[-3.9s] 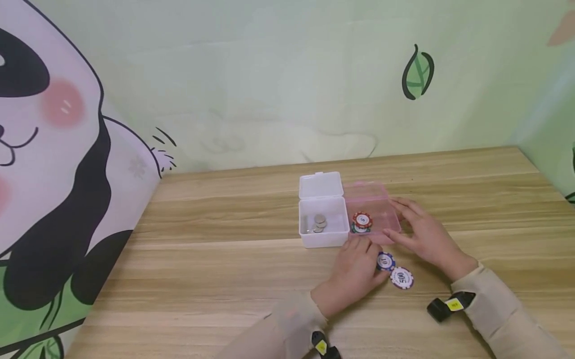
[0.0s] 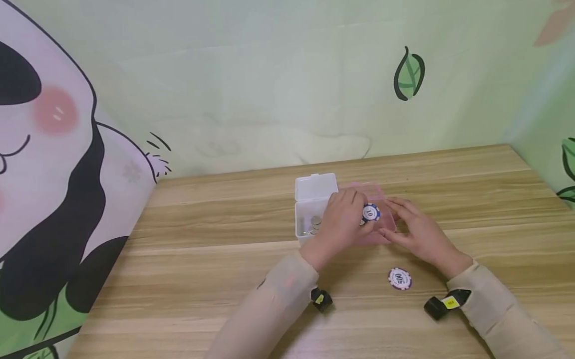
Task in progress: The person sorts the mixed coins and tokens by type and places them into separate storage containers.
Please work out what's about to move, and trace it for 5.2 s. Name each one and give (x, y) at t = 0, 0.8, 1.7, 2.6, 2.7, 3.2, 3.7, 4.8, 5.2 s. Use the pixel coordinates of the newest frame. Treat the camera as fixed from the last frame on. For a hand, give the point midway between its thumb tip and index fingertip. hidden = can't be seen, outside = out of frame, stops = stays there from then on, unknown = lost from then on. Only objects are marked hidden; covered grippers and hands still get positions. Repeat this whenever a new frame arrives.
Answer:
left hand: (359, 210) (358, 208) (357, 208) (356, 224) (356, 227) (363, 240) (378, 261) (386, 271) (384, 272)

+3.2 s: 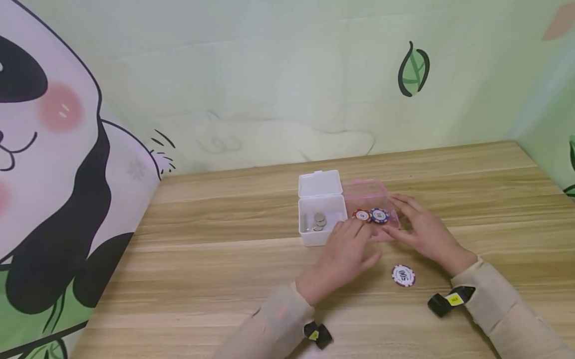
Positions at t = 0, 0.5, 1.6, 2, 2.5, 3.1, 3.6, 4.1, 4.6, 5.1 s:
purple and white poker chip: (403, 275) (403, 275) (404, 276) (402, 275) (402, 273) (399, 269) (398, 264) (396, 260) (391, 252) (383, 240)
left hand: (366, 237) (381, 258) (389, 268) (387, 269) (387, 267) (385, 262) (384, 256) (383, 252) (380, 245) (371, 236)

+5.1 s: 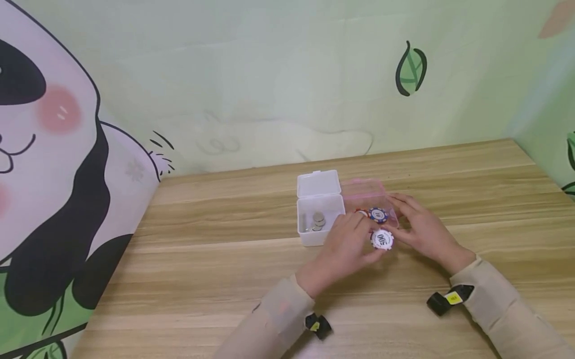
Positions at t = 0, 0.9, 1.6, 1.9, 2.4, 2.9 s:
purple and white poker chip: (382, 239) (366, 212) stops
left hand: (370, 235) (354, 210) stops

